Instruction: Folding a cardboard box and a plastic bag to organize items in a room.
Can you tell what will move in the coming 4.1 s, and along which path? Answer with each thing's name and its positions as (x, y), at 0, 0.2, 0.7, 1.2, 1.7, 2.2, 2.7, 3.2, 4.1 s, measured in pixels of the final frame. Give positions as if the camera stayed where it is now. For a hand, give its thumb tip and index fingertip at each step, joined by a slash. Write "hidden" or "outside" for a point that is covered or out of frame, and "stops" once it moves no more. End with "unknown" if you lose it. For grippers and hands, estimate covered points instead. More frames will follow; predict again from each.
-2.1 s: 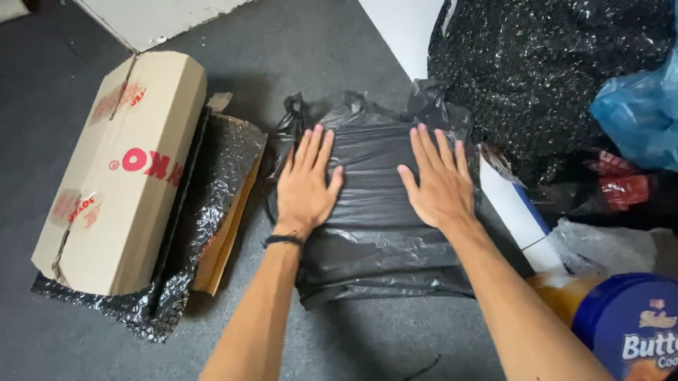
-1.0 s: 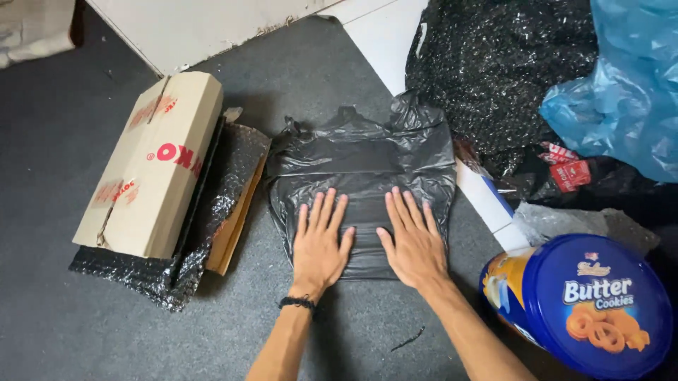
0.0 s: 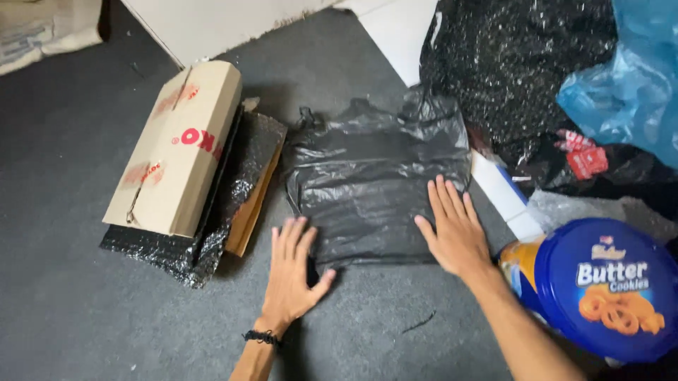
black plastic bag: (376, 185) (375, 184) (366, 193) (362, 191) (379, 218) (381, 218) (352, 209) (353, 220) (374, 201)
left hand: (332, 269)/(313, 229) (327, 272)/(330, 241) (376, 297)/(383, 259) (360, 274)/(363, 243) (393, 203)/(377, 166) (381, 156)/(366, 127) (373, 162)/(361, 135) (347, 215)/(346, 191) (338, 208)/(324, 176)
right hand: (418, 222)/(434, 183) (419, 223)/(434, 187) (398, 247)/(423, 218) (456, 226)/(447, 212) (445, 243)/(431, 231) (465, 243)/(440, 235) (407, 205)/(390, 186) (412, 211)/(395, 191) (389, 203)/(389, 169)

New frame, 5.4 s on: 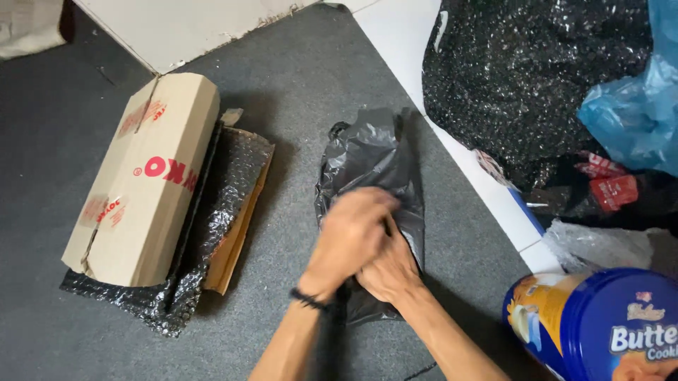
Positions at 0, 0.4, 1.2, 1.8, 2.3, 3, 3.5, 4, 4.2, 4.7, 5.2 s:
black plastic bag: (371, 212) (367, 211) (374, 193) (370, 199) (371, 196) (369, 195) (369, 197) stops
left hand: (368, 220)/(383, 197) (398, 207)/(414, 169) (385, 151)/(405, 120) (424, 193)/(449, 159) (408, 173)/(431, 143) (372, 169)/(388, 141) (371, 176)/(385, 144) (374, 173)/(387, 139) (375, 177)/(387, 143) (369, 210)/(360, 172) (362, 245)/(356, 203)
right hand: (347, 250)/(344, 216) (341, 248)/(345, 220) (336, 241)/(343, 193) (337, 245)/(347, 212) (335, 243)/(341, 196) (335, 243)/(340, 197) (338, 269)/(333, 228) (346, 311)/(338, 270) (349, 335)/(344, 289) (388, 247)/(394, 205) (375, 250)/(384, 208)

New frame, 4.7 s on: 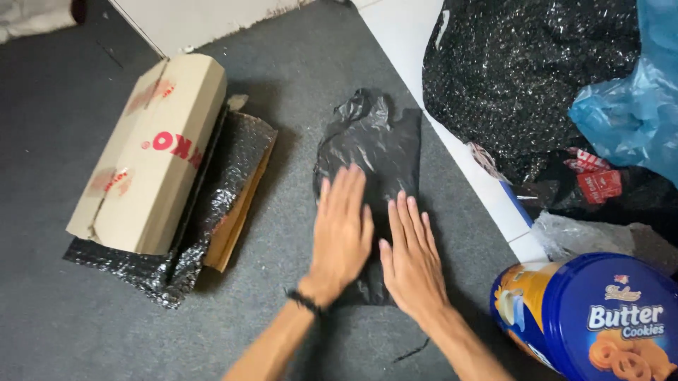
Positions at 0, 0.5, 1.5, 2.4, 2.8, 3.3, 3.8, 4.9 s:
black plastic bag: (371, 199) (368, 199) (370, 194) (376, 217) (377, 232) (379, 234) (378, 231) (376, 236)
left hand: (366, 208)/(359, 170) (357, 243)/(353, 200) (334, 302)/(354, 278) (316, 257)/(351, 224) (319, 229)/(330, 193) (361, 173)/(336, 138) (348, 164)/(322, 135) (348, 156)/(351, 144)
right hand: (383, 246)/(391, 204) (370, 248)/(381, 207) (398, 309)/(391, 282) (417, 315)/(400, 298) (417, 271)/(405, 248) (370, 194)/(376, 155) stops

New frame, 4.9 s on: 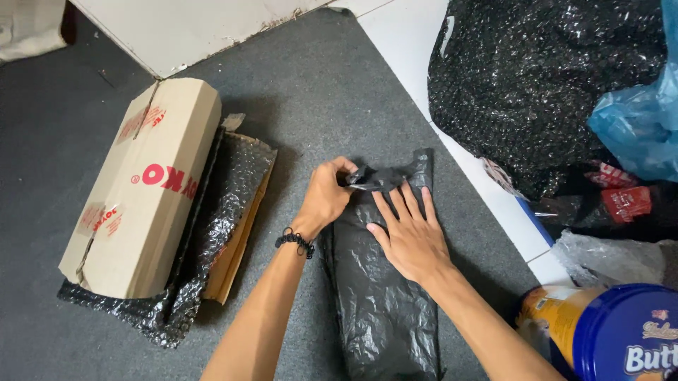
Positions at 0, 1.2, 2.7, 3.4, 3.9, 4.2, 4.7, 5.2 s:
black plastic bag: (383, 273) (384, 281) (387, 290) (387, 291) (385, 292) (386, 292) stops
left hand: (351, 187)/(354, 174) (336, 204)/(349, 195) (384, 238)/(387, 204) (386, 242)/(385, 202) (381, 242)/(391, 205) (382, 241)/(390, 204) (379, 234)/(373, 195) (354, 201)/(356, 181)
right hand: (371, 228)/(378, 189) (357, 236)/(363, 192) (422, 208)/(412, 198) (413, 248)/(407, 213) (414, 252)/(414, 215) (416, 233)/(421, 202) (392, 227)/(399, 188) (401, 198)/(399, 187)

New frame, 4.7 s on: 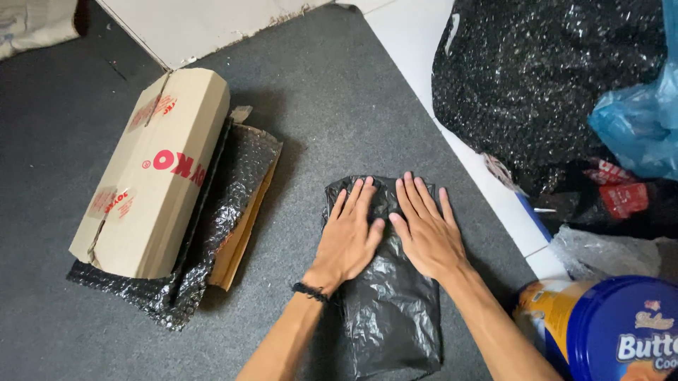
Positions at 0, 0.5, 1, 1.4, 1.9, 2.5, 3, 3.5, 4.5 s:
left hand: (382, 222)/(376, 183) (357, 191)/(359, 170) (361, 195)/(346, 180) (358, 198)/(350, 184) (350, 206)/(349, 190) (342, 215)/(347, 199) (350, 227)/(382, 207) (353, 230)/(382, 216) (382, 235)/(378, 214)
right hand: (394, 216)/(402, 177) (403, 187)/(401, 177) (414, 202)/(417, 183) (416, 205)/(417, 187) (421, 207)/(422, 190) (427, 209)/(427, 194) (419, 218)/(411, 212) (414, 217)/(409, 214) (382, 229)/(382, 196)

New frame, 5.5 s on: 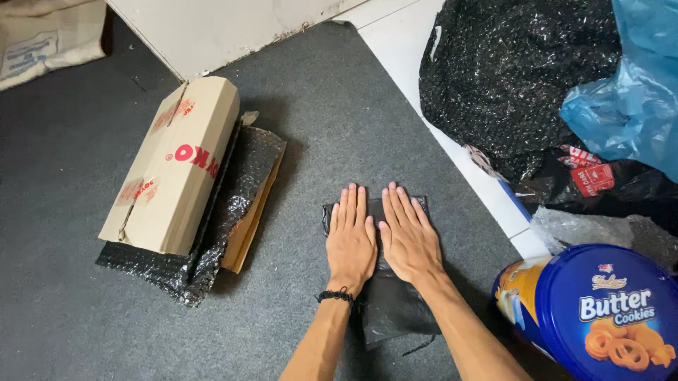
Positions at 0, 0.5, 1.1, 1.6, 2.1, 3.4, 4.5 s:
black plastic bag: (383, 270) (386, 268) (387, 266) (386, 267) (386, 263) (387, 262) (377, 235)
left hand: (370, 219)/(360, 188) (363, 218)/(344, 188) (346, 217)/(332, 188) (341, 216)/(327, 183) (347, 214)/(332, 180) (344, 218)/(346, 195) (340, 206)/(348, 194)
right hand: (382, 223)/(387, 191) (391, 223)/(399, 188) (409, 220)/(418, 187) (408, 220)/(417, 186) (409, 219)/(419, 185) (406, 212)/(410, 178) (409, 198)/(404, 193)

